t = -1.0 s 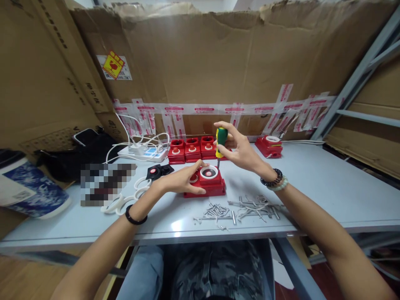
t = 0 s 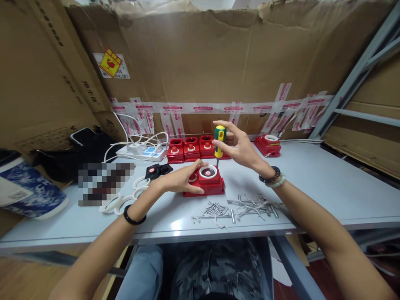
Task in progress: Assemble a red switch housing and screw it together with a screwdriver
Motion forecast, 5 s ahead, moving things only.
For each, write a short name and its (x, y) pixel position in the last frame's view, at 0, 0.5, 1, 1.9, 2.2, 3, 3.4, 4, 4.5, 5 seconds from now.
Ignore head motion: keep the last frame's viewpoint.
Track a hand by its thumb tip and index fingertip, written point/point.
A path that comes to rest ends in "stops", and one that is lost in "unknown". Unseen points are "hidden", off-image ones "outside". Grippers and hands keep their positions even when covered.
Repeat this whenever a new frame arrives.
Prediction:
green and yellow screwdriver: (219, 146) (220, 148) (219, 147) (230, 137) (231, 173) (232, 171) (237, 162) (242, 151) stops
small silver screw: hidden hidden hidden hidden hidden (223, 206) (220, 199) (220, 179) stops
right hand: (216, 141)/(213, 124) (218, 145)/(215, 128) (216, 145)/(211, 123) (224, 134)/(234, 126) (223, 169)/(229, 158) (223, 167)/(230, 156) (230, 154)/(239, 145) (237, 141)/(248, 137) (236, 145)/(246, 139) (236, 145)/(246, 139)

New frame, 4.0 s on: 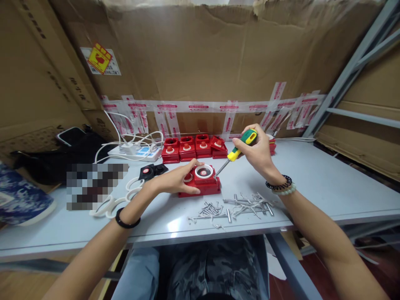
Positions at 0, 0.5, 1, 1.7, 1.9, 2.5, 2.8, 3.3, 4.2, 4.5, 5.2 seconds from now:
green and yellow screwdriver: (238, 150) (237, 151) (237, 152) (237, 153) (235, 154) (223, 155) (219, 155) (218, 155) (217, 155) (221, 157) (219, 154)
right hand: (232, 140)/(244, 135) (232, 143)/(242, 138) (232, 144)/(242, 138) (232, 146)/(242, 139) (227, 147)/(236, 140) (217, 150)/(217, 139) (214, 148)/(212, 132) (214, 150)/(210, 131) (210, 151)/(209, 134) (213, 151)/(211, 136) (216, 150)/(210, 132)

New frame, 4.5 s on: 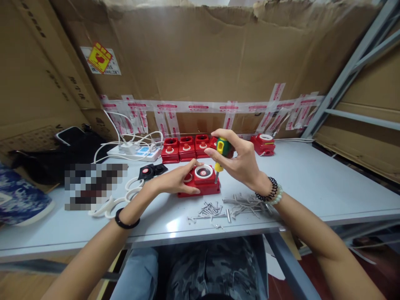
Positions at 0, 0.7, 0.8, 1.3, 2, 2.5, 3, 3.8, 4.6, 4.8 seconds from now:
green and yellow screwdriver: (221, 157) (219, 154) (221, 154) (218, 154) (222, 155) (219, 154) (218, 156) (217, 156) (232, 142) (232, 147)
red switch housing with white ring: (199, 182) (200, 182) (200, 182) (200, 181) (200, 182) (200, 181) (200, 182) (199, 182) (200, 180) (196, 172)
left hand: (201, 194)/(205, 166) (201, 193)/(204, 166) (201, 193)/(204, 165) (200, 193)/(204, 166) (200, 193)/(204, 164) (201, 193)/(204, 166) (201, 193)/(204, 166) (201, 193)/(204, 166) (203, 188)/(203, 166) (204, 172)/(198, 153)
right hand: (213, 151)/(211, 137) (216, 150)/(210, 132) (212, 150)/(214, 136) (211, 154)/(210, 136) (210, 154)/(216, 137) (210, 156)/(211, 137) (216, 163)/(212, 139) (212, 159)/(214, 140) (221, 141)/(235, 127) (222, 144)/(236, 131)

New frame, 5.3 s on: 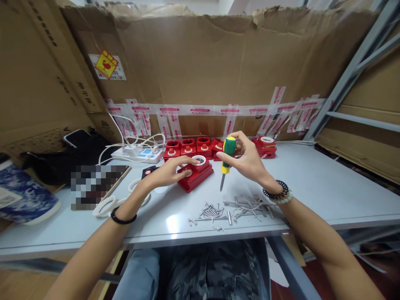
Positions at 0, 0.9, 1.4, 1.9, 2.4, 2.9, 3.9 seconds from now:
green and yellow screwdriver: (227, 158) (222, 168) (220, 170) (226, 160) (234, 147) (232, 149) (221, 153)
red switch housing with white ring: (194, 173) (193, 180) (194, 180) (194, 183) (199, 186) (201, 188) (202, 188)
small silver screw: hidden hidden (218, 208) (213, 199) (212, 176) (215, 179) (214, 179)
left hand: (192, 172)/(200, 165) (196, 182)/(198, 160) (199, 182)/(198, 167) (195, 195)/(201, 168) (201, 199)/(204, 174) (204, 201)/(206, 174) (205, 200)/(206, 174)
right hand: (217, 156)/(227, 144) (213, 161)/(222, 152) (210, 164)/(219, 156) (217, 153)/(230, 144) (229, 137)/(243, 133) (227, 139)/(241, 134) (216, 148)/(218, 130)

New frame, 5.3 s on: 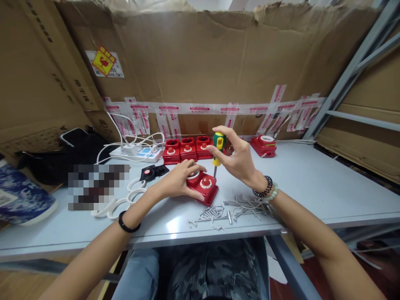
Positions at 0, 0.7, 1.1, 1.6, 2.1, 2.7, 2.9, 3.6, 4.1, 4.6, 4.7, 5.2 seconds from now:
green and yellow screwdriver: (217, 152) (217, 150) (223, 152) (219, 152) (220, 150) (219, 153) (219, 151) (221, 151) (221, 151) (223, 151) (223, 152) (228, 148)
right hand: (211, 148)/(211, 129) (215, 150)/(213, 129) (212, 151)/(219, 123) (219, 152)/(211, 130) (217, 156)/(213, 130) (209, 151)/(213, 135) (216, 156)/(210, 134) (212, 150)/(214, 129) (211, 152)/(219, 137) (217, 154)/(215, 133) (216, 154)/(215, 136) (220, 148)/(225, 131)

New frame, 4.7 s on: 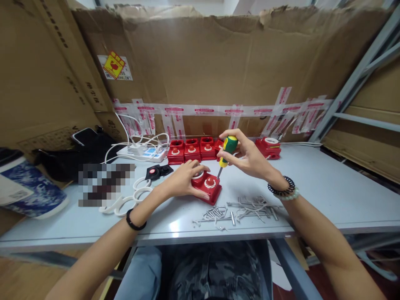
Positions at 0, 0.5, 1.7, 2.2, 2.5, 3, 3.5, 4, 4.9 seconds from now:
green and yellow screwdriver: (227, 153) (232, 150) (225, 166) (226, 166) (226, 166) (226, 167) (229, 163) (237, 149) (230, 153)
red switch housing with white ring: (206, 187) (206, 186) (202, 179) stops
small silver screw: hidden hidden (215, 202) (217, 202) (217, 202) (217, 206) (216, 204) (213, 178) (212, 181)
left hand: (209, 199)/(210, 172) (209, 198)/(210, 172) (209, 185)/(206, 165) (209, 184)/(206, 164) (209, 184)/(206, 164) (218, 208)/(214, 196) (215, 209)/(214, 205) (203, 187)/(207, 164) (204, 187)/(208, 168)
right hand: (220, 155)/(220, 138) (225, 150)/(229, 132) (217, 165)/(222, 150) (218, 163)/(222, 150) (218, 163)/(223, 150) (218, 163)/(223, 150) (222, 158)/(227, 147) (234, 140)/(242, 131) (224, 147)/(232, 138)

